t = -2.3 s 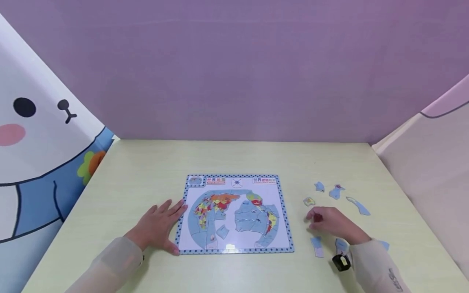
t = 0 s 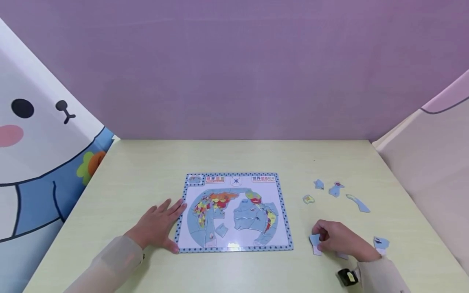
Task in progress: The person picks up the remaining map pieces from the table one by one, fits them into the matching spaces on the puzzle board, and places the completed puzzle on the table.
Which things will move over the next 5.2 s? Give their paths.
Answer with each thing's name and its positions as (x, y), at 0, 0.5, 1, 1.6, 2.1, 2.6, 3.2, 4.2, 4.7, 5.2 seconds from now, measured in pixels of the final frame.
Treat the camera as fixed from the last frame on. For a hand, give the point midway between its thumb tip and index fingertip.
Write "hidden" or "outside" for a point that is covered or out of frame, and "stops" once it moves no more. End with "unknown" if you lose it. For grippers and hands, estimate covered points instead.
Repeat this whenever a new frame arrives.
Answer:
plain blue puzzle piece with white end: (315, 244) (312, 243) (307, 239) (294, 239) (277, 235) (270, 232) (252, 231) (236, 237) (235, 240) (237, 242)
right hand: (314, 243) (310, 241) (305, 237) (293, 236) (278, 232) (270, 228) (253, 228) (235, 233) (227, 232) (219, 234)

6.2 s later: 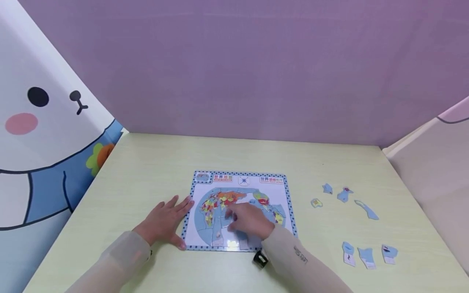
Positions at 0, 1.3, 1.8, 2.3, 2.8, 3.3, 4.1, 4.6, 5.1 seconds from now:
plain blue puzzle piece with white end: (243, 242) (236, 237) (230, 235) (227, 235) stops
right hand: (225, 226) (236, 234) (231, 231) (226, 232) stops

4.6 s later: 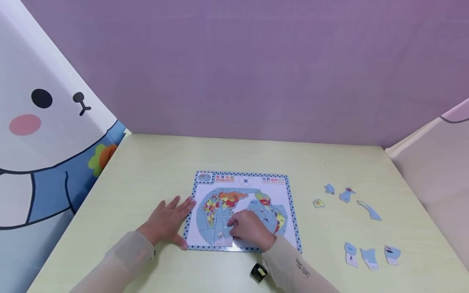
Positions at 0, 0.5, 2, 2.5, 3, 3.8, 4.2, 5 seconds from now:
right hand: (227, 233) (226, 233) (238, 236) (261, 232) (284, 233) (317, 238) (334, 246) (350, 254)

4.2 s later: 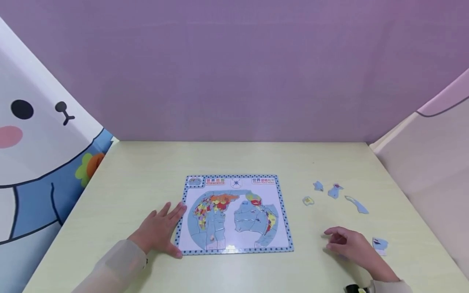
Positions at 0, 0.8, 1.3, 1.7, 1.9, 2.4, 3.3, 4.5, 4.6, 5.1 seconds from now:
blue and white puzzle piece with black mark: hidden (341, 247) (340, 247) (341, 248) (343, 249) (340, 244) (321, 235) (294, 228) (292, 228) (283, 229)
right hand: (324, 241) (340, 248) (338, 247) (339, 247) (341, 246) (340, 239) (321, 231) (293, 223) (291, 223) (282, 225)

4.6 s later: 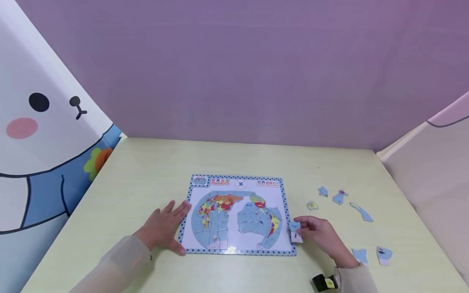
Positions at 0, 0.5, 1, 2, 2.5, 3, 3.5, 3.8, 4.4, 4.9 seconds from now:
blue and white puzzle piece with black mark: (295, 232) (286, 233) (280, 233) (267, 233) (258, 233) (245, 235) (241, 235) (239, 236) (235, 237) (233, 238)
right hand: (295, 227) (286, 228) (279, 229) (265, 228) (256, 228) (244, 230) (239, 229) (236, 230) (233, 231) (231, 232)

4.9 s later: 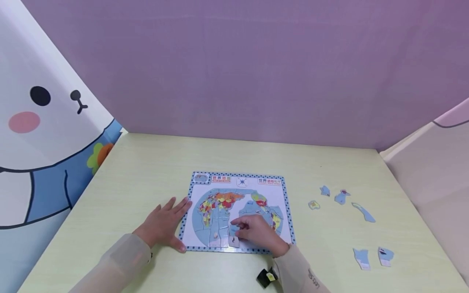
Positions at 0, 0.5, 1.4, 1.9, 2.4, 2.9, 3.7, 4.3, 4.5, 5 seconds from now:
right hand: (231, 230) (230, 231) (230, 233) (229, 234) (228, 234) (228, 236) (242, 237) (250, 235) (251, 235) (256, 234)

